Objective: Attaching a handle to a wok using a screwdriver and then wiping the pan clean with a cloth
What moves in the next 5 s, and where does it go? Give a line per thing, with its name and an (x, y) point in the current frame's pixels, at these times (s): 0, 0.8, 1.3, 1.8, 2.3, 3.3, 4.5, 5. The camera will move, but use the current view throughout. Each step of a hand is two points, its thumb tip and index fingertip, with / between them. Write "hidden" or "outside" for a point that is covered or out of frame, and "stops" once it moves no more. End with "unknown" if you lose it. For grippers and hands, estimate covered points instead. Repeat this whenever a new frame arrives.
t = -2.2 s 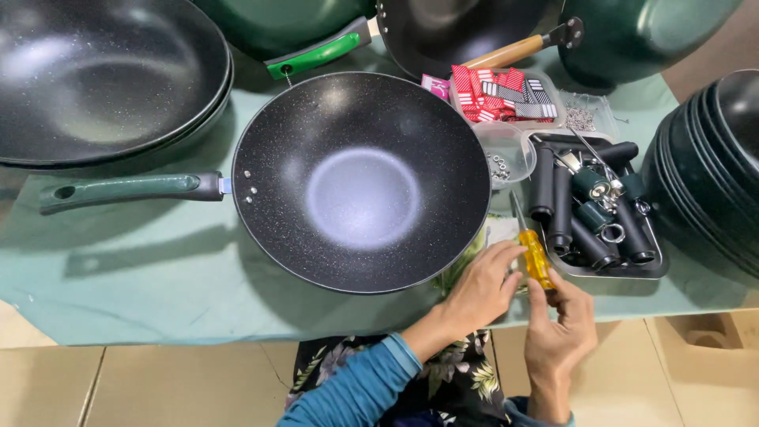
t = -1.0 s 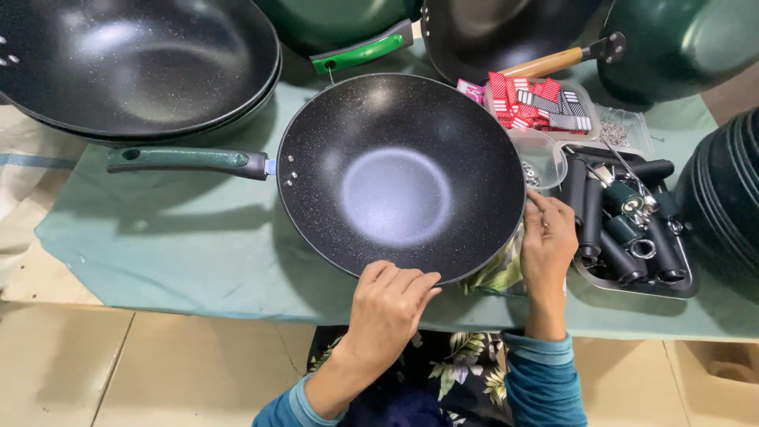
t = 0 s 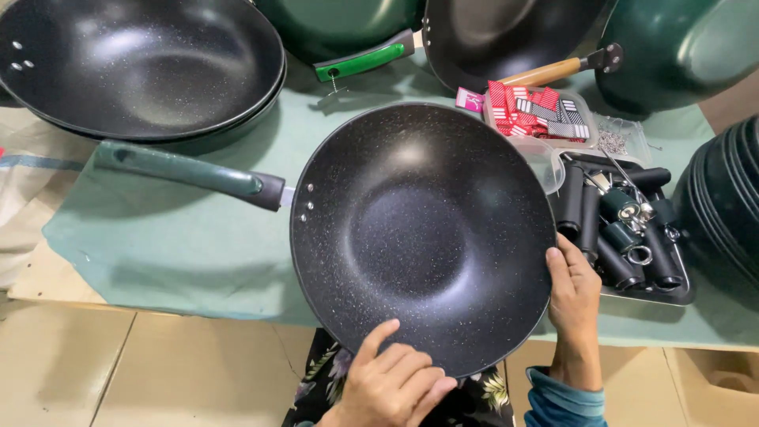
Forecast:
black speckled wok with dark green handle: (422, 241) (427, 200) (392, 228) (387, 240) (366, 200) (366, 163) (366, 163) (359, 165)
left hand: (453, 376)/(433, 381) (354, 290)/(309, 222) (279, 215)/(286, 145) (302, 177)/(306, 151) (265, 187)/(265, 157) (309, 150)/(297, 110) (538, 135)/(534, 140) (532, 159)/(531, 161)
right hand: (554, 252)/(549, 233) (529, 279)/(534, 250) (523, 198)/(506, 203) (503, 250)/(497, 226) (451, 274)/(456, 237) (459, 264)/(442, 244) (550, 130)/(551, 129) (577, 114)/(580, 114)

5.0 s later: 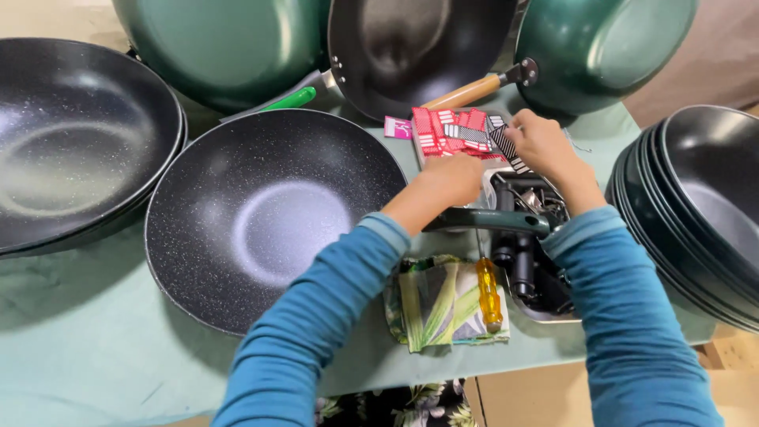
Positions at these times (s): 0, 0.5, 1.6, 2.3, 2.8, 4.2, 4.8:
black-and-white striped tag: (508, 147) (517, 199) hidden hidden (519, 147) (377, 375) (376, 374)
thin metal ball chain: hidden hidden hidden hidden (550, 114) (392, 325) hidden
left hand: (470, 182)/(471, 183) (461, 229)/(460, 213) (520, 154)/(510, 154) (512, 150)/(512, 150) (512, 144)/(511, 148) (373, 356)/(375, 324) (375, 352)/(379, 332)
right hand: (508, 130)/(512, 129) (529, 194)/(526, 192) (568, 146)/(569, 141) (543, 147)/(543, 148) (563, 108)/(563, 110) (411, 348)/(410, 334) (394, 347)/(393, 340)

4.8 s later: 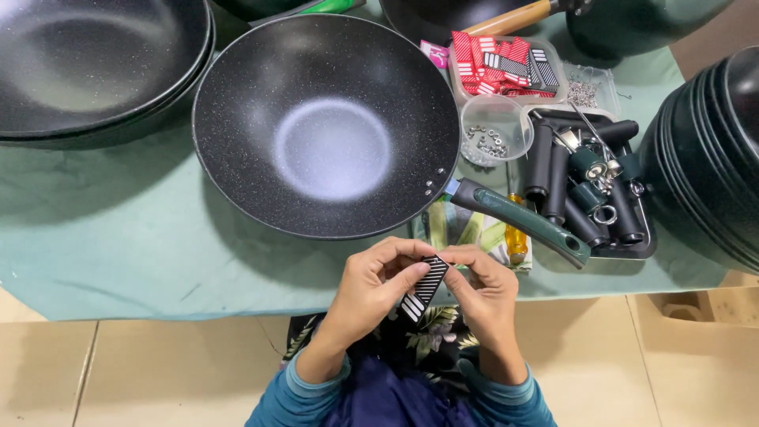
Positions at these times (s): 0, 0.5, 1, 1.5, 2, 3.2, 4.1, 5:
black-and-white striped tag: (423, 288) (423, 285) (423, 284) (426, 288) (433, 282) (499, 283) (488, 297) (531, 275)
thin metal ball chain: hidden hidden hidden hidden hidden (528, 286) (511, 284) (541, 260)
left hand: (426, 266)/(430, 250) (428, 265)/(433, 250) (430, 263)/(435, 247) (434, 261)/(441, 256) (440, 256)/(439, 254) (508, 279)/(510, 273) (506, 294)/(499, 290) (542, 270)/(538, 261)
right hand: (439, 267)/(438, 261) (436, 262)/(438, 258) (440, 260)/(442, 258) (441, 264)/(447, 259) (443, 266)/(451, 253) (548, 299)/(590, 261) (533, 266)/(538, 267) (550, 251)/(545, 249)

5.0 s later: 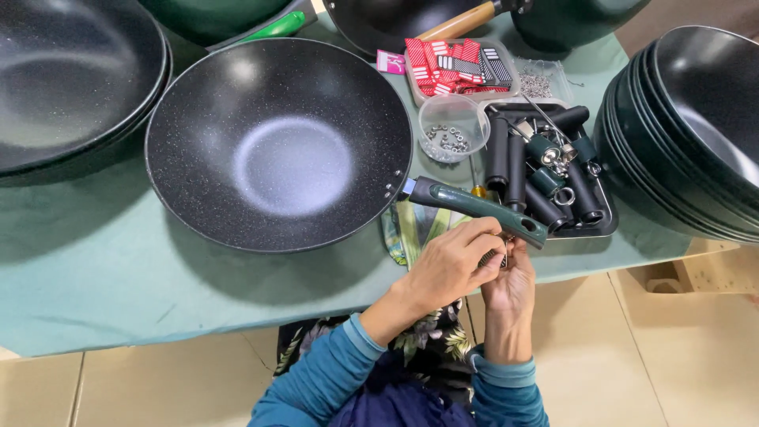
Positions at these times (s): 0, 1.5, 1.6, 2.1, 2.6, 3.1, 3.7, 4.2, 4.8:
black-and-white striped tag: (493, 259) (489, 251) (488, 251) (521, 254) (516, 253) (513, 259) (513, 246) (504, 238) (504, 238)
thin metal ball chain: (506, 244) (506, 245) (507, 239) hidden hidden hidden hidden (512, 221) (516, 222)
left hand: (503, 253)/(499, 245) (501, 244)/(499, 236) (500, 243)/(498, 237) (522, 238)/(516, 241) (518, 236)/(511, 240) (515, 243)/(510, 242) (511, 234)/(509, 232) (507, 214)/(502, 216) (510, 216)/(502, 216)
right hand: (517, 236)/(512, 235) (521, 229)/(517, 224) (521, 229)/(518, 221) (515, 255)/(527, 229) (512, 250)/(521, 229) (545, 244)/(557, 226) (526, 217)/(531, 212) (514, 225)/(521, 218) (519, 225)/(525, 221)

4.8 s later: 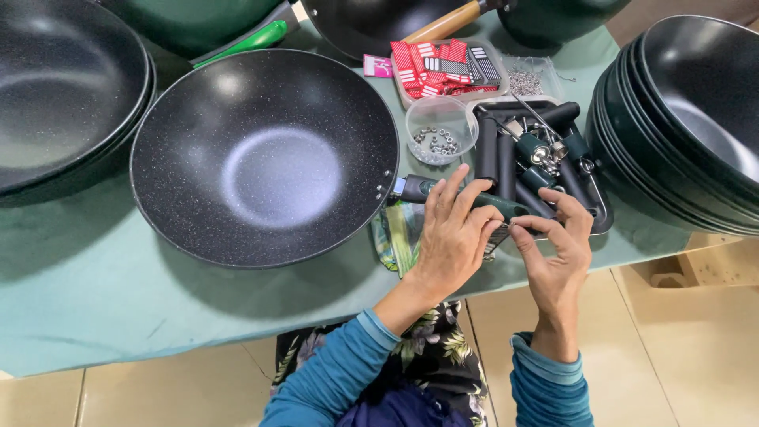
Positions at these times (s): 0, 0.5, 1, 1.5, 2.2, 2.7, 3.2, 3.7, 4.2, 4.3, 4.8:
black-and-white striped tag: (496, 240) (501, 240) (514, 241) (512, 248) (510, 241) (512, 240) (492, 252) (486, 264) (485, 260) hidden hidden
thin metal ball chain: (508, 223) (514, 222) (521, 222) (527, 221) (534, 222) (535, 220) (516, 223) (513, 221) (512, 221) (512, 222) hidden
left hand: (501, 218)/(493, 217) (506, 213)/(505, 208) (514, 223)/(516, 219) (521, 218)/(521, 220) (525, 220)/(521, 220) (526, 219)/(522, 221) (506, 217)/(500, 219) stops
right hand: (511, 225)/(517, 221) (514, 222)/(516, 219) (518, 223)/(525, 219) (522, 227)/(532, 219) (533, 229)/(535, 226) (538, 226)/(535, 226) (519, 218)/(527, 215) (522, 213)/(522, 218) (516, 212)/(521, 217) stops

